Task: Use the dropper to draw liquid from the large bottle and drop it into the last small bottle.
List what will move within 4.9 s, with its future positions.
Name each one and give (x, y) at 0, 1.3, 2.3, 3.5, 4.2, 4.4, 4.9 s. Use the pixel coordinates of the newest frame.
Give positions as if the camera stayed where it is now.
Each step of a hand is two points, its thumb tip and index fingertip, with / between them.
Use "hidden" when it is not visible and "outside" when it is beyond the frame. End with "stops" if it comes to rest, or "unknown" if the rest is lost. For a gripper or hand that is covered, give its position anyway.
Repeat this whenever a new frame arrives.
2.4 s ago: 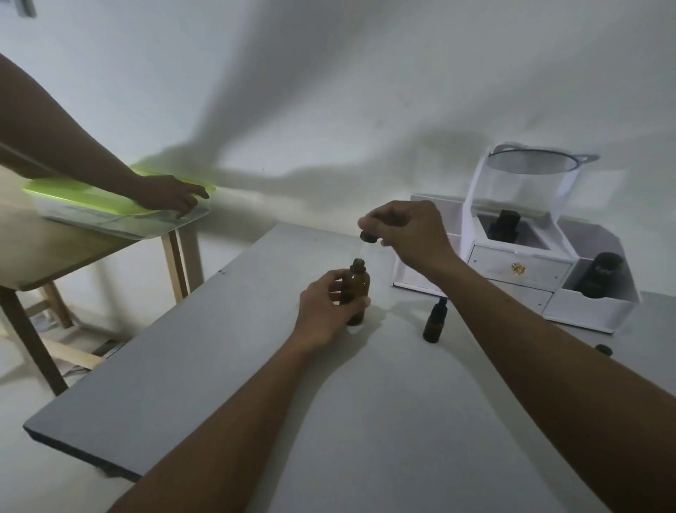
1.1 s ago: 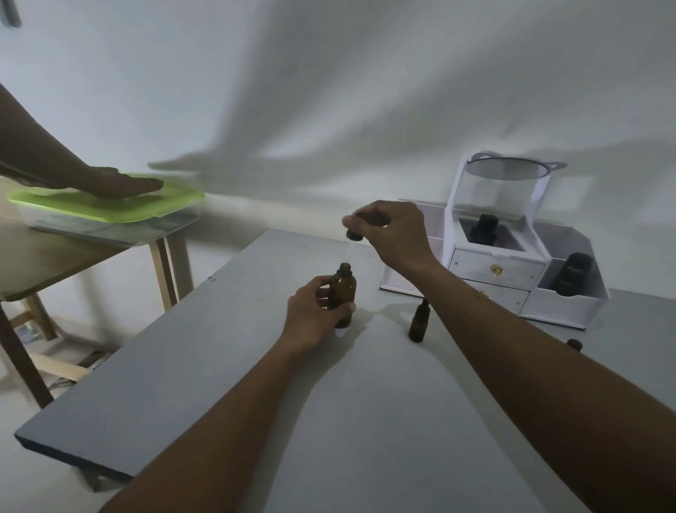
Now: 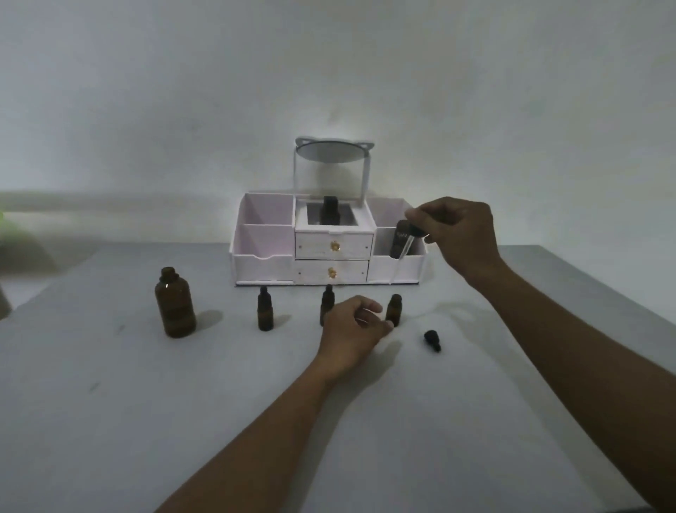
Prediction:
large black-capped glass dropper: (417, 230) (414, 253) (410, 255) (253, 204) (180, 212) (166, 233) (165, 273)
left hand: (392, 323)/(382, 308) (402, 313)/(395, 298) (401, 313)/(393, 297) (193, 347)/(187, 338) (188, 307)/(159, 281) (188, 306)/(167, 287) (186, 305)/(168, 290)
right hand: (412, 213)/(414, 215) (408, 238)/(413, 245) (404, 241)/(409, 246) (241, 181)/(247, 184) (165, 193)/(175, 198) (150, 216)/(160, 220) (148, 261)/(159, 260)

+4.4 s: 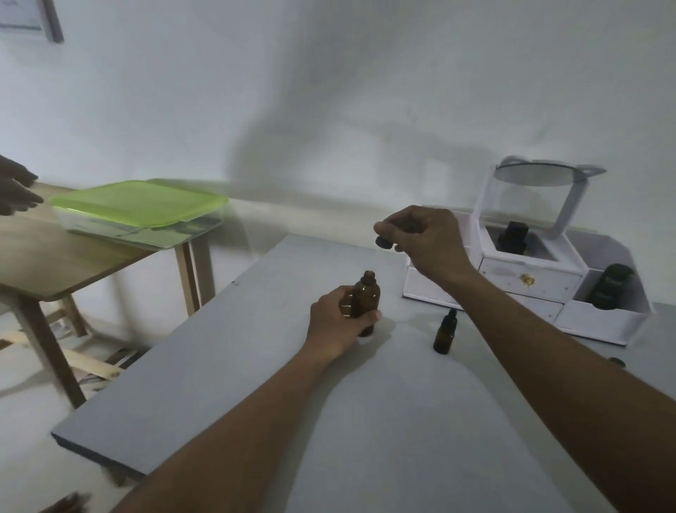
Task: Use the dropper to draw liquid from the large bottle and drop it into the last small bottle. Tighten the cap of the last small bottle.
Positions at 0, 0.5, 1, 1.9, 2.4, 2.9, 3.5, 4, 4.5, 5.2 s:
large black-capped glass dropper: (384, 241) (369, 276) stops
small black dropper cap: (674, 432) (674, 432) (674, 432) (674, 429) outside (663, 344) (624, 359) stops
left hand: (381, 311)/(359, 288) (382, 311)/(361, 291) (367, 320)/(349, 304) (632, 401)/(600, 362) (647, 392)/(606, 351) (623, 386)/(610, 358) (624, 385)/(625, 371) stops
right hand: (379, 225)/(383, 229) (361, 264)/(366, 264) (392, 264)/(400, 252) (652, 427)/(675, 414) (675, 337)/outside (648, 350)/(664, 334) (604, 360)/(622, 351) (612, 362)/(623, 334) (609, 363)/(619, 345) (611, 363)/(624, 352)

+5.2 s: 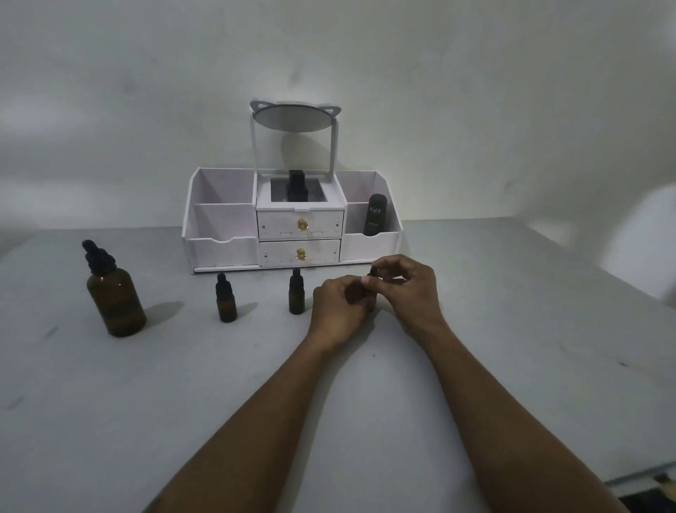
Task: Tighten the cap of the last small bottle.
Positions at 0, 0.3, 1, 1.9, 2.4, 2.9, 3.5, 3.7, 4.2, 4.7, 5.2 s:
left hand: (373, 297)/(375, 280) (373, 295)/(374, 281) (343, 322)/(338, 306) (126, 301)/(97, 271) (129, 302)/(107, 276) stops
right hand: (365, 281)/(372, 269) (370, 282)/(370, 266) (366, 252)/(372, 236) (86, 262)/(85, 238) (80, 264)/(88, 243) (101, 265)/(87, 232) (77, 270)/(90, 245) (88, 258)/(93, 231) (93, 264)/(90, 238) (82, 266)/(93, 236) (104, 264)/(90, 234)

